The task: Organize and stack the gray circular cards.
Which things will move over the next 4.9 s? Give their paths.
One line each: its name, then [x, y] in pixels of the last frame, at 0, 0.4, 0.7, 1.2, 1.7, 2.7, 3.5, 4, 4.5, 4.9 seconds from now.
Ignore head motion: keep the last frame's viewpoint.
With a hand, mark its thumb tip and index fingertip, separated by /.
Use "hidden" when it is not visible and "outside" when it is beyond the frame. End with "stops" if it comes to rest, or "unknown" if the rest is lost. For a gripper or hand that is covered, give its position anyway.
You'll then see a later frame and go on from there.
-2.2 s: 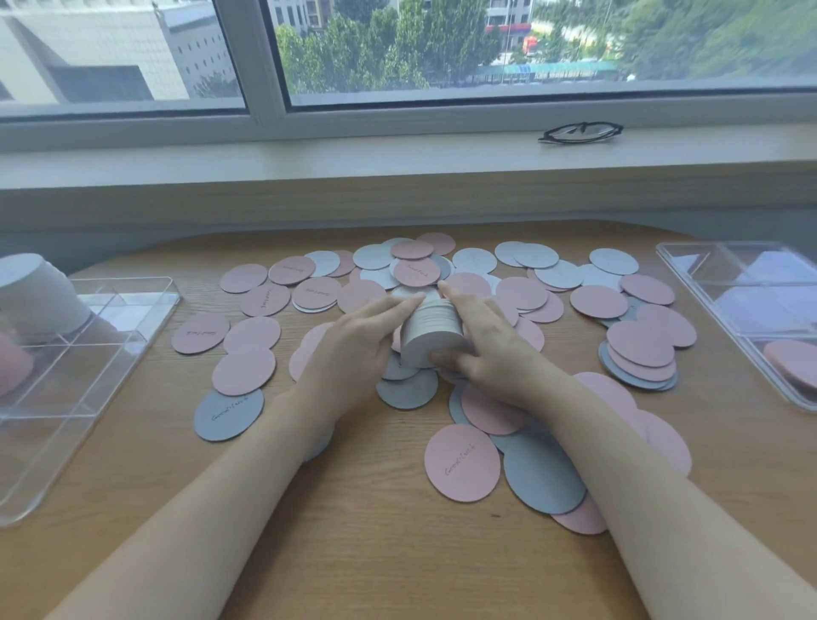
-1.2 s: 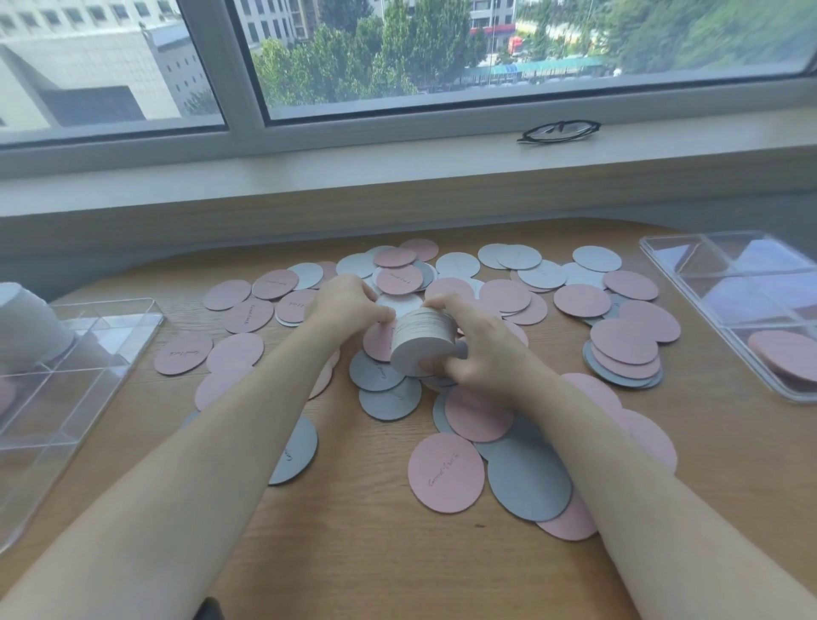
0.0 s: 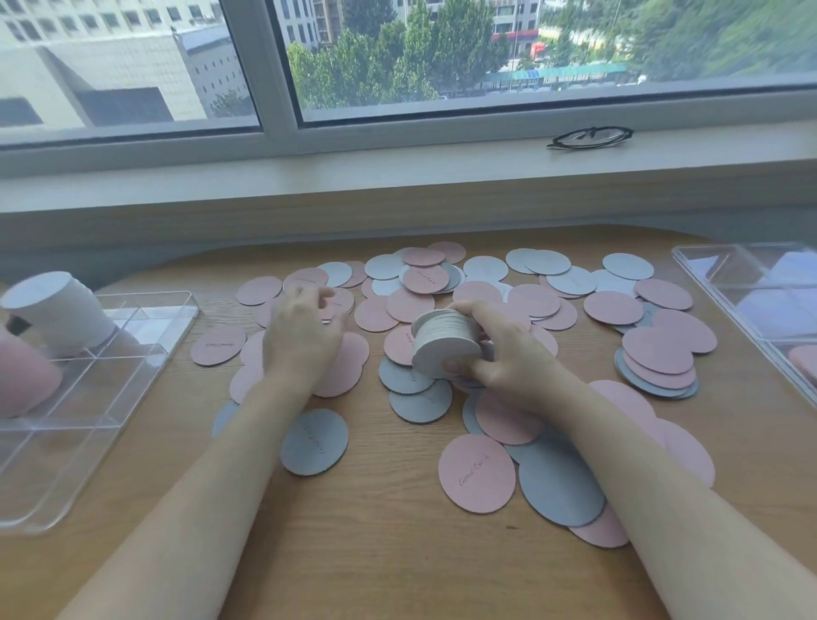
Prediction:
light gray round card: hidden hidden [326, 307] [354, 333] hidden hidden hidden hidden hidden hidden
light gray round card: [333, 274] [333, 274] [333, 274] [333, 274] [333, 274] [336, 273] [368, 297] [414, 330] hidden hidden
pink round card: [333, 303] [336, 299] [346, 321] [364, 364] stops
left hand: [339, 308]/[333, 292] [340, 307]/[333, 299] [311, 286]/[321, 284] [336, 301]/[334, 308] [414, 308]/[429, 315] [340, 278]/[332, 264] [340, 286]/[352, 286] [399, 329]/[415, 330] [310, 288]/[296, 272] [289, 288]/[289, 298]

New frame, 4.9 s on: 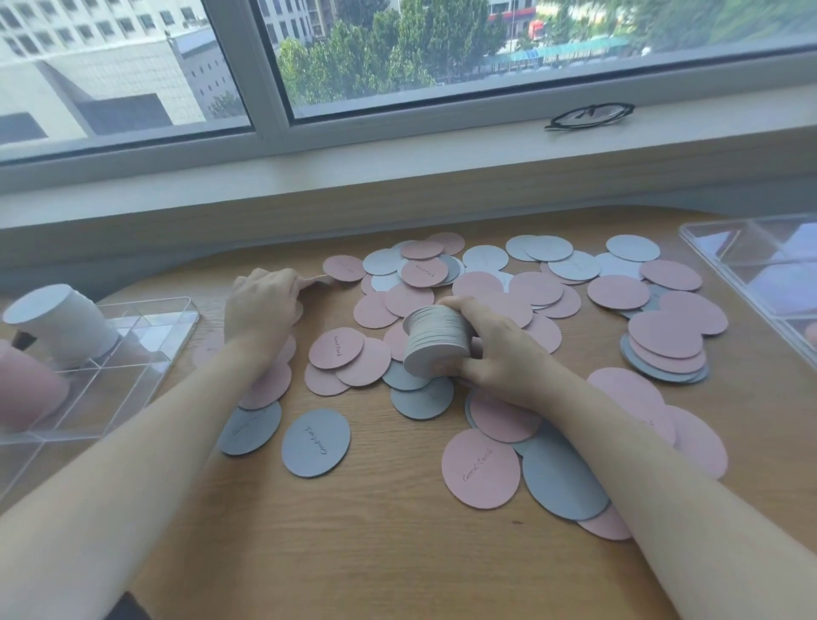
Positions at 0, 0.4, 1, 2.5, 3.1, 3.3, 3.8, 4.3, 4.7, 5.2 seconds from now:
light gray round card: [314, 279] [406, 320] hidden hidden hidden hidden hidden hidden hidden hidden
small bunch of light gray round cards: [383, 262] [383, 262] [383, 262] [354, 257] [391, 320] [390, 325] [384, 313] hidden hidden hidden
pink round card: [421, 249] [421, 249] [421, 249] [401, 261] [402, 272] stops
left hand: [287, 289]/[288, 298] [386, 302]/[391, 316] [440, 330]/[419, 283] [348, 254]/[344, 246] [389, 308]/[403, 293] [384, 318]/[407, 299] [371, 309]/[378, 289] [430, 318]/[422, 278] [433, 324]/[418, 279] [401, 320]/[413, 325]
right hand: [434, 366]/[435, 306] [434, 365]/[435, 300] [433, 359]/[441, 278] [432, 361]/[427, 295] [440, 363]/[435, 294] [438, 365]/[431, 296] [430, 369]/[435, 291] [425, 368]/[433, 284] [423, 370]/[434, 296] [439, 373]/[443, 312]

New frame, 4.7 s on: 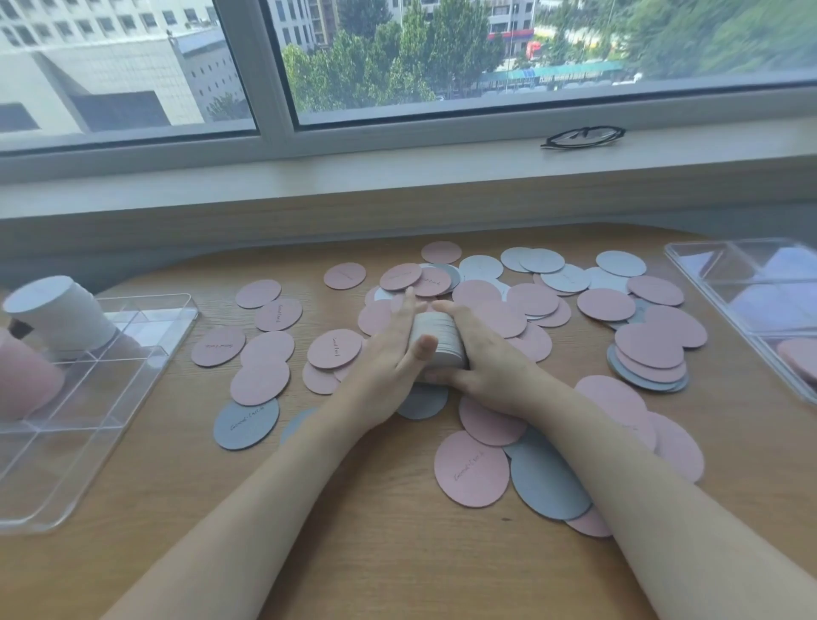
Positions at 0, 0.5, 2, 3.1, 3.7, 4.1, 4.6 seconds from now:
light gray round card: [379, 294] [379, 294] [404, 333] hidden hidden hidden hidden
pink round card: [476, 294] [476, 294] [476, 294] [476, 294] [474, 296] [468, 308] [460, 323]
pink round card: [502, 318] [502, 318] [502, 318] [502, 318] [494, 320] [491, 334] [487, 353]
left hand: [431, 328]/[417, 285] [398, 324]/[410, 329] [389, 331]/[391, 325] [439, 363]/[405, 294] [436, 377]/[412, 325] stops
right hand: [419, 373]/[431, 301] [434, 376]/[439, 317] [432, 380]/[434, 299] [427, 380]/[443, 300] [476, 303]/[485, 274] [458, 349]/[450, 326] [484, 306]/[486, 286]

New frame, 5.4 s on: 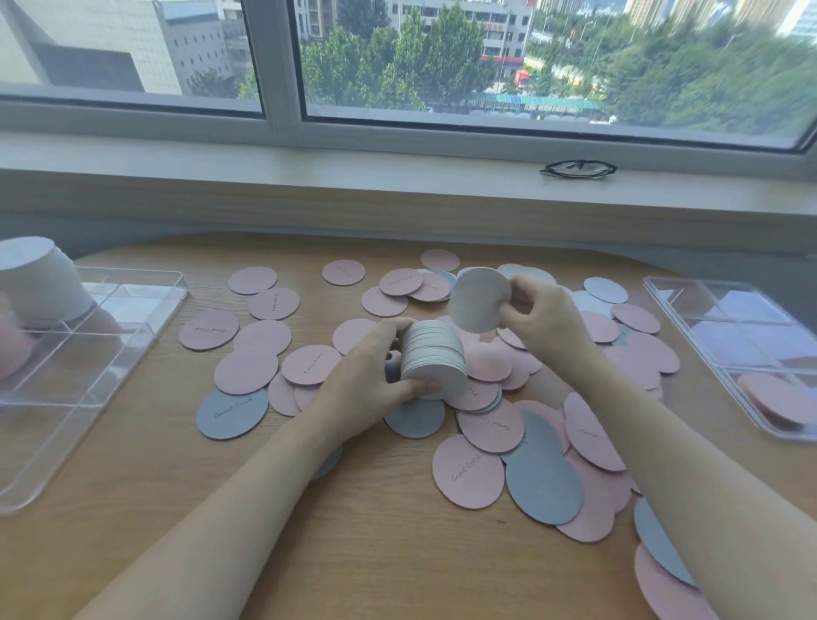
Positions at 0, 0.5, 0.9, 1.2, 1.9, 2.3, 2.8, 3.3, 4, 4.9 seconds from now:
stack of light gray round cards: [433, 359] [434, 355] [433, 358] [433, 358] [434, 358] [434, 358] [433, 353] [470, 342] stops
light gray round card: hidden [552, 337] [551, 335] [550, 334] [556, 327] [504, 307] hidden hidden hidden hidden
light gray round card: hidden hidden hidden hidden hidden hidden hidden hidden [422, 282] [422, 314]
pink round card: [401, 281] [401, 281] [401, 281] [401, 281] [401, 281] [401, 281] [401, 281] [401, 281] [392, 303] hidden
pink round card: [529, 323] [529, 323] [529, 323] [529, 323] [520, 324] [516, 334] stops
left hand: [434, 382]/[420, 329] [439, 381]/[416, 301] [435, 381]/[417, 303] [433, 380]/[418, 303] [437, 381]/[418, 307] [434, 383]/[426, 316] [442, 370]/[409, 305] [422, 355]/[413, 302] [397, 317]/[400, 299] [422, 301]/[435, 297]
right hand: [506, 307]/[499, 305] [451, 330]/[439, 304] [520, 312]/[521, 294] [543, 338]/[558, 323] [566, 325]/[561, 292] [521, 307]/[515, 293] [431, 362]/[443, 297] [454, 358]/[467, 307] [449, 360]/[460, 311] [449, 361]/[469, 299]

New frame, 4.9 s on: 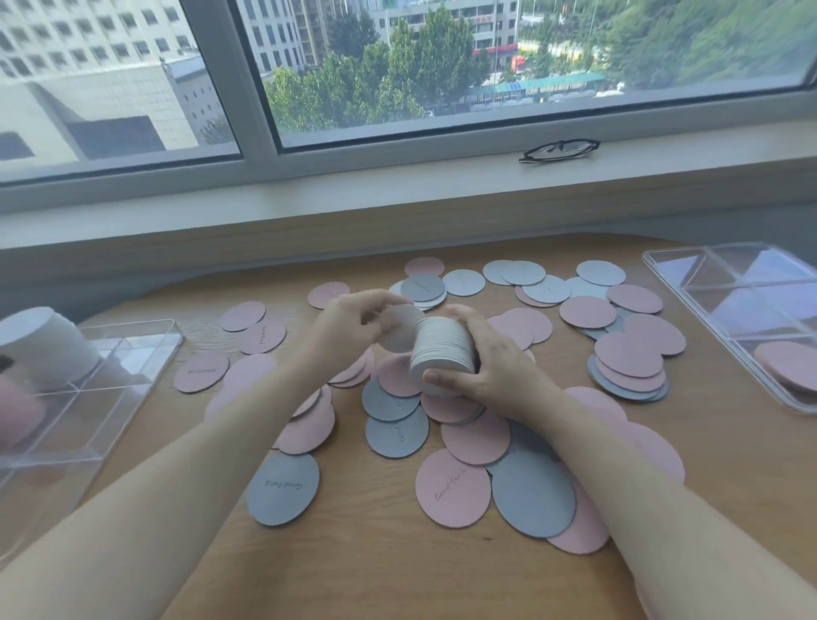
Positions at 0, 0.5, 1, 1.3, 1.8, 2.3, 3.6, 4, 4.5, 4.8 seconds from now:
stack of light gray round cards: [443, 357] [442, 355] [442, 355] [441, 356] [442, 358] [435, 357] [435, 357] [437, 357] [415, 363] [412, 362]
light gray round card: [400, 327] [419, 330] [419, 328] [417, 329] hidden hidden hidden hidden hidden hidden
light gray round card: [423, 303] [423, 303] [416, 295] [406, 294] [394, 329] hidden hidden hidden hidden hidden
dark gray round card: [421, 288] [421, 288] [430, 283] [436, 296] [450, 314] [465, 330] stops
left hand: [398, 315]/[410, 309] [408, 297]/[405, 294] [426, 311]/[400, 284] [397, 310]/[397, 280] [376, 336]/[392, 309] [424, 340]/[421, 308] [390, 318]/[402, 297] [428, 358]/[418, 317] [421, 392]/[389, 317] [417, 390]/[386, 315]
right hand: [424, 374]/[442, 306] [424, 373]/[436, 321] [423, 375]/[435, 321] [423, 374]/[435, 323] [426, 377]/[434, 322] [415, 386]/[429, 299] [428, 392]/[441, 324] [424, 390]/[447, 300] [399, 403]/[430, 313] [442, 399]/[439, 317]

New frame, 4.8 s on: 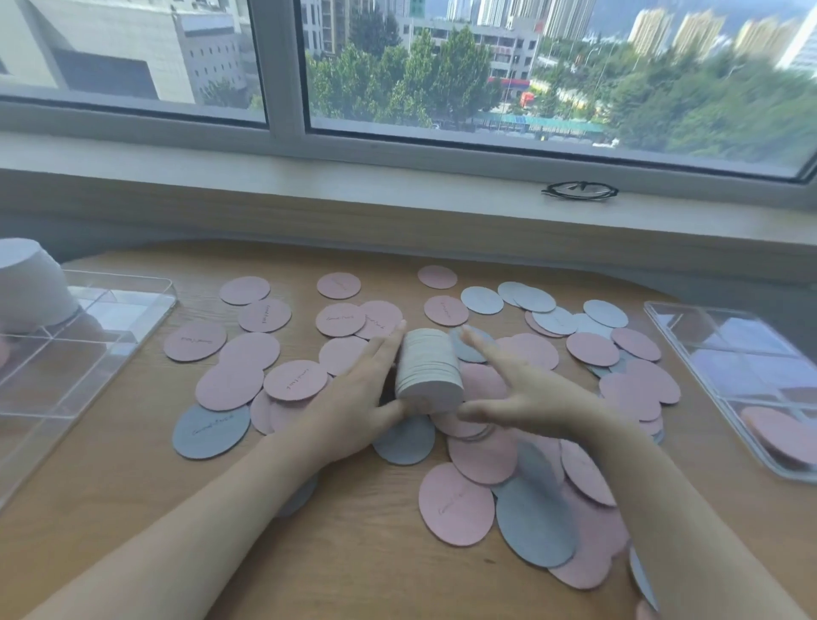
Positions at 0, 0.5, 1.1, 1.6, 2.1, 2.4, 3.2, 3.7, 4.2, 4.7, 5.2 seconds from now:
pair of light gray round cards: [526, 297] [516, 293] [512, 304] [493, 307] [462, 324] [468, 319] hidden hidden hidden hidden hidden
light gray round card: [481, 300] [481, 300] [481, 300] [481, 300] [437, 324] [449, 315] hidden hidden hidden hidden hidden
light gray round card: [555, 320] [555, 320] [555, 320] [555, 320] [555, 320] [555, 320] [555, 320] [547, 324] [535, 323] hidden hidden
right hand: [456, 412]/[460, 329] [506, 298]/[528, 280] [486, 314]/[502, 291] [475, 311]/[475, 290] [447, 339]/[441, 310] [448, 317]/[464, 297] [433, 346]/[432, 313] [536, 324]/[548, 312] [546, 309]/[550, 321] [439, 344]/[429, 324] [522, 316]/[532, 302]

